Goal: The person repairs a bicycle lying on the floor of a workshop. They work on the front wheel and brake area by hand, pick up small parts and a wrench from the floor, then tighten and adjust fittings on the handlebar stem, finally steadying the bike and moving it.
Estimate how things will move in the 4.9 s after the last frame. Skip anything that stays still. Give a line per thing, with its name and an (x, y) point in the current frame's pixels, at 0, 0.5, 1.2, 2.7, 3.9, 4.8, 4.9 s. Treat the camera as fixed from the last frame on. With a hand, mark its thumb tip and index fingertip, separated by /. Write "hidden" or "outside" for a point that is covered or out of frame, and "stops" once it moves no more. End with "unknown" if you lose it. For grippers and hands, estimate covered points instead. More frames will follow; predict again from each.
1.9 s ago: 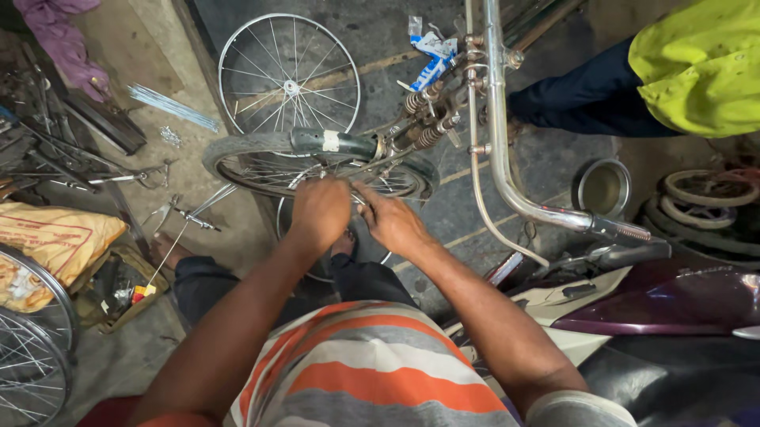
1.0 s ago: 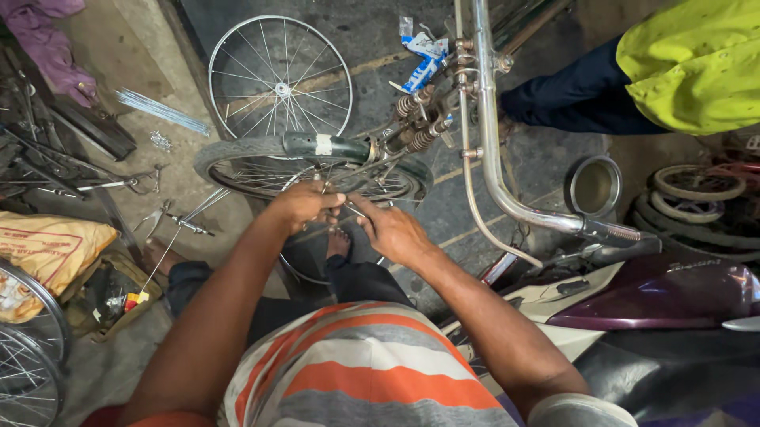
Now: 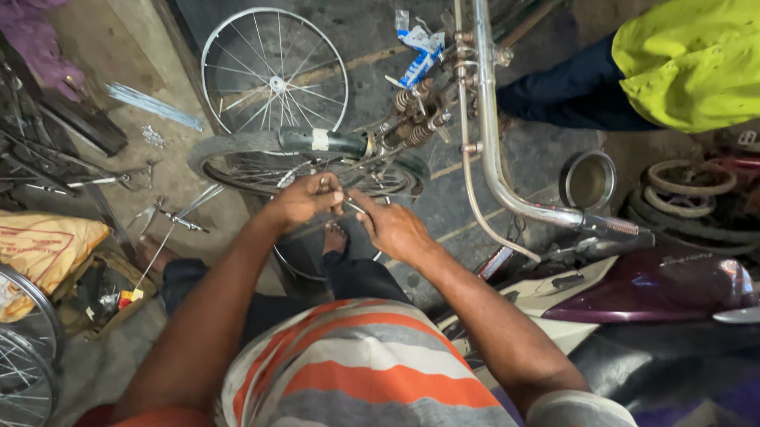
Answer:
purple-handled screwdriver: (355, 208) (355, 205) (355, 205) (358, 198) (391, 192) (395, 192) (400, 200)
small metal wrench: (323, 190) (317, 208) hidden hidden hidden hidden hidden
dark green bicycle with chrome handlebar: (417, 120) (416, 121) (413, 122) (415, 116) (422, 114) (428, 114) (432, 115)
left hand: (344, 196)/(343, 197) (322, 200)/(322, 193) (339, 200)/(341, 187) (342, 195)/(343, 187) (331, 187)/(329, 175) (320, 286)/(318, 286) (332, 278)/(327, 273)
right hand: (360, 218)/(353, 188) (358, 214)/(352, 184) (357, 213)/(352, 182) (361, 207)/(357, 179) (388, 205)/(393, 195) (384, 194)/(369, 179) (384, 204)/(372, 192)

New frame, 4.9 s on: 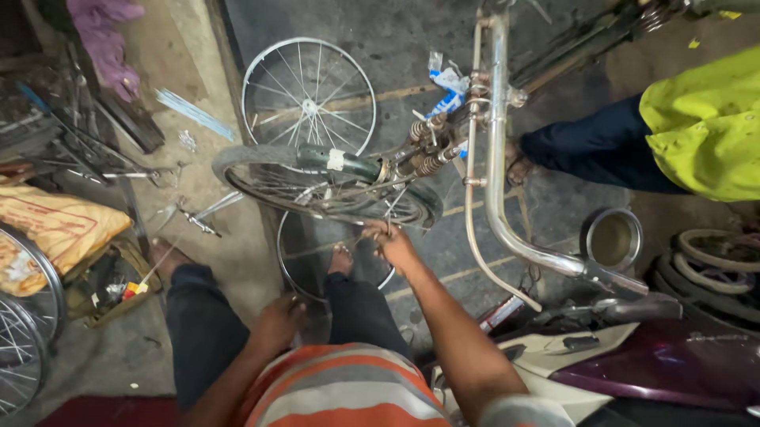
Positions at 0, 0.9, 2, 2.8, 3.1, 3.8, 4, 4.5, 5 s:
purple-handled screwdriver: (388, 230) (407, 226) (412, 188) (413, 195) (406, 197) (417, 206) (421, 210) stops
small metal wrench: hidden (373, 218) (380, 194) hidden hidden hidden hidden hidden hidden
dark green bicycle with chrome handlebar: (432, 146) (446, 149) (448, 141) stops
left hand: (304, 303)/(301, 296) (375, 220)/(378, 212) (378, 199)/(385, 185) (387, 205)/(388, 192) (382, 196)/(384, 186) (386, 195)/(387, 185) (383, 196)/(383, 190) (382, 195)/(380, 191) (380, 195)/(378, 193)
right hand: (371, 232)/(361, 218) (390, 221)/(395, 211) (401, 186)/(401, 177) (402, 188)/(402, 179) (394, 193)/(396, 183) (410, 218)/(417, 201) (424, 223)/(420, 198) (425, 224)/(426, 208) (425, 221)/(425, 203)

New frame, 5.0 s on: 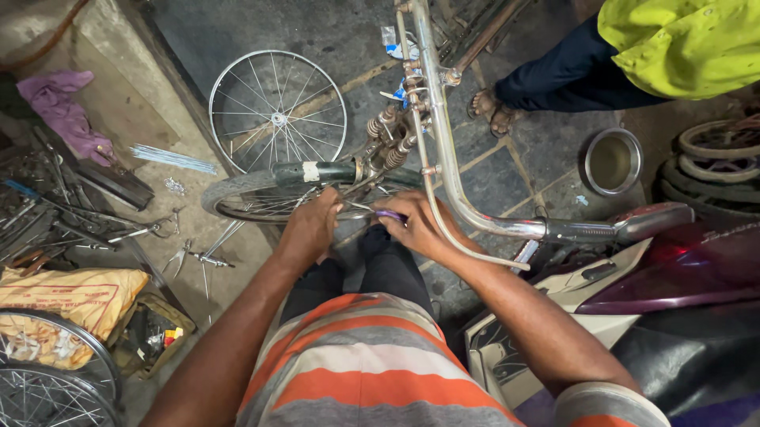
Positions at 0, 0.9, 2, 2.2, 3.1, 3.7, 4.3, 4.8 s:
purple-handled screwdriver: (376, 212) (370, 214) (387, 204) (396, 209) (370, 217) (403, 211) (383, 195) (352, 197)
small metal wrench: hidden hidden (305, 223) (308, 233) (325, 229) (346, 197) (337, 191) (307, 215)
left hand: (338, 206)/(335, 205) (332, 207)/(332, 203) (310, 225)/(313, 220) (306, 244)/(312, 239) (340, 229)/(330, 217) (367, 197)/(365, 189) (359, 196)/(358, 193) (330, 204)/(334, 204)
right hand: (382, 222)/(377, 205) (378, 223)/(373, 207) (391, 211)/(394, 203) (395, 214)/(391, 205) (360, 196)/(351, 191) (391, 207)/(391, 196) (369, 194)/(369, 186) (337, 210)/(338, 203)

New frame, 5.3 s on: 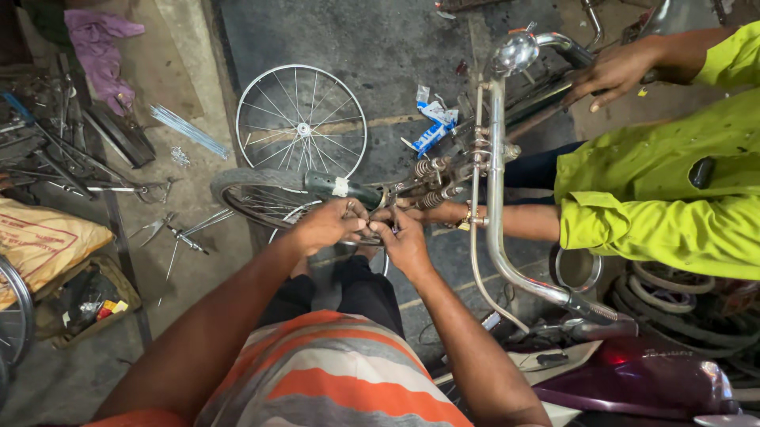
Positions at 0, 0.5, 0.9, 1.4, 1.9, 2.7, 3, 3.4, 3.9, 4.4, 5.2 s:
purple-handled screwdriver: (393, 218) (395, 218) (396, 219) (399, 216) (421, 218) (408, 234) (407, 232) (401, 230) (401, 232) (408, 240) (409, 239)
small metal wrench: (350, 215) (330, 216) (360, 223) (367, 223) (380, 223) (377, 228) stops
left hand: (368, 220)/(370, 219) (340, 232)/(341, 228) (360, 230)/(367, 222) (370, 229)/(370, 219) (382, 225)/(378, 217) stops
right hand: (373, 225)/(374, 220) (372, 223)/(374, 218) (374, 223)/(375, 216) (379, 220)/(383, 215) (408, 222)/(410, 214) (423, 241)/(412, 230) (422, 242)/(410, 229) (419, 250)/(399, 224) (421, 247)/(407, 226) (412, 246)/(404, 231) (413, 246)/(406, 230)

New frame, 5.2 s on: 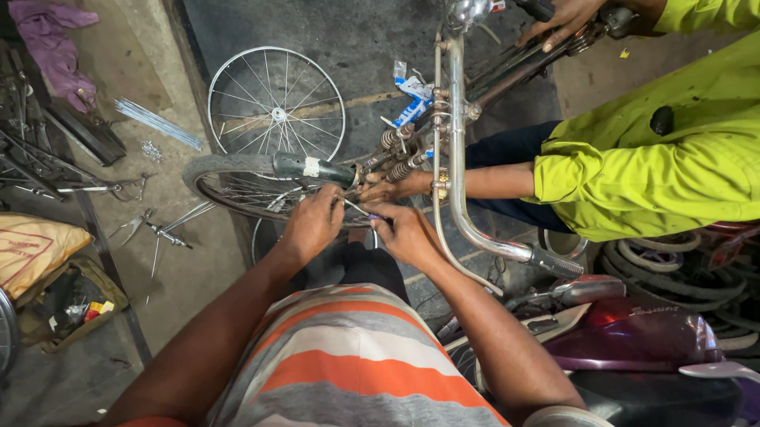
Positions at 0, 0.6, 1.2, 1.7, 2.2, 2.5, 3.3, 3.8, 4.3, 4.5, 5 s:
purple-handled screwdriver: (369, 215) (369, 214) (361, 212) (362, 210) (363, 206) (367, 211) (358, 207) stops
small metal wrench: (334, 204) hidden hidden hidden hidden hidden (318, 201) hidden hidden hidden hidden
left hand: (341, 204)/(339, 194) (341, 202)/(337, 194) (337, 201)/(333, 195) (331, 200)/(329, 194) (330, 201)/(329, 197) (330, 206)/(327, 203) (324, 203)/(333, 192) (332, 197)/(335, 181) (335, 194)/(338, 180) (334, 196)/(337, 184) (331, 200)/(335, 190)

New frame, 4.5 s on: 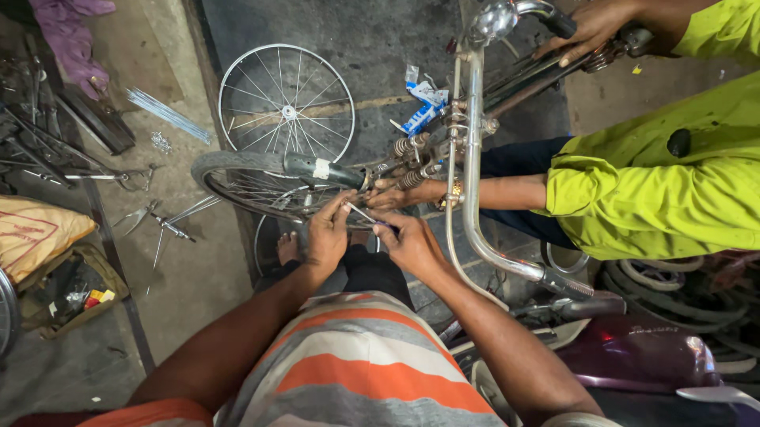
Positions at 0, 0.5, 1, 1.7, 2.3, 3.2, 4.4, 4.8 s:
small metal wrench: hidden hidden hidden (325, 185) (331, 211) (330, 212) (326, 196) (328, 192)
left hand: (348, 204)/(352, 191) (346, 207)/(350, 198) (342, 212)/(348, 196) (338, 193)/(340, 186) (355, 194)/(351, 206) (345, 196)/(350, 202) stops
right hand: (376, 228)/(372, 212) (377, 225)/(371, 213) (382, 225)/(376, 212) (384, 232)/(378, 212) (381, 231)/(375, 214) (383, 231)/(378, 213) (360, 207)/(361, 196) (357, 207)/(361, 201)

